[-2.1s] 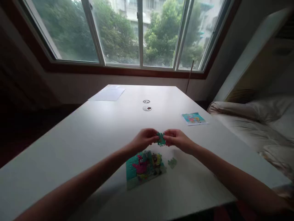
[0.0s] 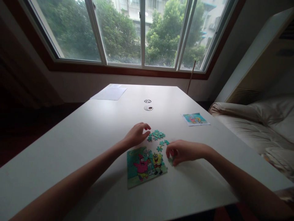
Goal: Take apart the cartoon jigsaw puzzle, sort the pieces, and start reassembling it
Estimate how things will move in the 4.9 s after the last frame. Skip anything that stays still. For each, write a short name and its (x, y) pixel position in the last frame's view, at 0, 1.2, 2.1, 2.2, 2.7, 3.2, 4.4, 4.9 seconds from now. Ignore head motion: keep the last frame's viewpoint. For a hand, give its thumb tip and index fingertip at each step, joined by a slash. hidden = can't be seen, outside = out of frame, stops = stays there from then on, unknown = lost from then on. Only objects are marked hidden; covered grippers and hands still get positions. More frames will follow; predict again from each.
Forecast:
cartoon jigsaw puzzle: (146, 166) (145, 169) (148, 172) (148, 172) (149, 172) (145, 172) stops
left hand: (149, 132)/(150, 130) (141, 166)/(136, 152) (141, 165)/(135, 156) (142, 165)/(136, 156) (143, 165)/(137, 156) (139, 163)/(135, 154) (142, 171)/(137, 164) (144, 172)/(138, 163)
right hand: (174, 167)/(169, 159) (163, 172)/(158, 153) (168, 170)/(161, 155) (169, 170)/(161, 156) (163, 167)/(160, 162) (163, 145)/(164, 145) (163, 174)/(158, 163) (161, 162)/(158, 160)

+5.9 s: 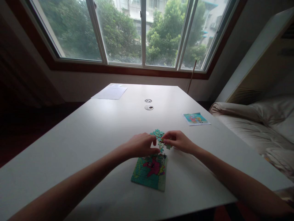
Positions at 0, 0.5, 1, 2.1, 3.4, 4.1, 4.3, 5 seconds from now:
left hand: (159, 151)/(155, 147) (160, 139)/(156, 142) (166, 145)/(160, 151) (149, 136)/(143, 138) (160, 141)/(157, 145) (161, 140)/(156, 144) (162, 140)/(160, 143) (159, 138)/(158, 138)
right hand: (164, 142)/(162, 140) (163, 140)/(161, 136) (163, 134)/(164, 132) (163, 156)/(165, 151) (163, 142)/(162, 140) (164, 137)/(162, 135) (164, 138)/(163, 135) (164, 137)/(166, 136)

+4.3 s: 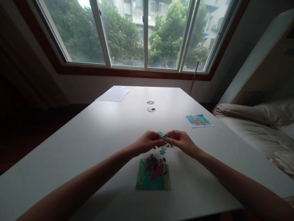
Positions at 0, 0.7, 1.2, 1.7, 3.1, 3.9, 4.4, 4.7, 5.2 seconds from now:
cartoon jigsaw puzzle: (153, 174) (153, 174) (153, 174) (154, 173) (154, 172) (154, 172) (157, 166) stops
pink and green jigsaw fragment: hidden hidden hidden hidden hidden (162, 166) (166, 161) (167, 160) (169, 158)
left hand: (165, 142)/(163, 146) (162, 140)/(161, 141) (154, 150)/(155, 148) (150, 148)/(152, 151) (160, 144)/(157, 143) (148, 165)/(148, 153) (155, 168)/(149, 154) (160, 168)/(150, 154) (160, 168)/(150, 153)
right hand: (167, 140)/(165, 137) (167, 139)/(169, 139) (166, 158)/(164, 154) (168, 152)/(167, 151) (168, 144)/(167, 146) (166, 155)/(166, 149) (170, 174)/(168, 158) (170, 171)/(166, 157) (168, 167)/(167, 164)

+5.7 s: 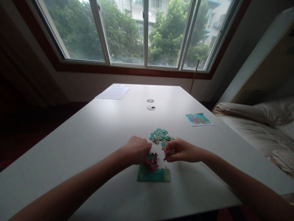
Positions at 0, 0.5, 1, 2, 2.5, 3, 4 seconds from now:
cartoon jigsaw puzzle: (153, 169) (146, 175) (146, 175) (146, 175) (146, 175) (146, 176) (163, 172)
pink and green jigsaw fragment: (170, 152) (167, 144) (166, 140) (166, 140) hidden hidden hidden
left hand: (153, 168)/(145, 153) (165, 146)/(163, 147) (164, 140)/(163, 143) (165, 141)/(164, 143) (154, 133)/(154, 133) (139, 168)/(141, 157) (152, 164)/(154, 156)
right hand: (168, 161)/(166, 158) (168, 147)/(166, 143) (168, 147)/(166, 142) (168, 142)/(168, 142) (170, 139)/(169, 136) (166, 145)/(167, 147) (164, 169)/(164, 156)

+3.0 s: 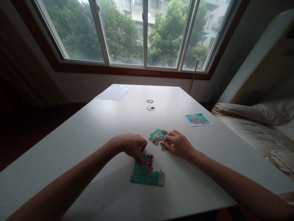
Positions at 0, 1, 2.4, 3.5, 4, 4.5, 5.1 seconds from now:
cartoon jigsaw puzzle: (146, 171) (161, 167) stops
left hand: (140, 163)/(141, 154) (151, 160)/(153, 153) (161, 137)/(159, 138) (158, 135)/(159, 136) (161, 135)/(161, 135) (158, 134)/(155, 137) (152, 166)/(148, 153)
right hand: (165, 143)/(166, 145) (163, 165)/(163, 152) (167, 134)/(166, 137) (169, 132)/(170, 134) (167, 135)/(165, 136) (169, 135)/(165, 135) (172, 164)/(171, 154)

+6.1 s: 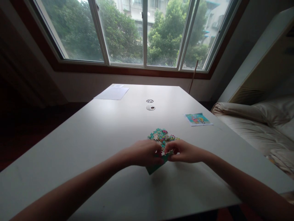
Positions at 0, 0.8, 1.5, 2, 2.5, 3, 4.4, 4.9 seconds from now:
left hand: (161, 162)/(157, 160) (162, 153)/(161, 151) (162, 150)/(162, 149) (163, 143)/(161, 145) (162, 140)/(162, 142) (159, 136)/(157, 139) (166, 139)/(164, 144) (165, 139)/(163, 142)
right hand: (170, 161)/(166, 157) (167, 146)/(166, 149) (168, 143)/(168, 143) (169, 141)/(166, 144) (170, 136)/(168, 137) (169, 136)/(169, 139) (167, 141)/(170, 138) (168, 143)/(169, 135)

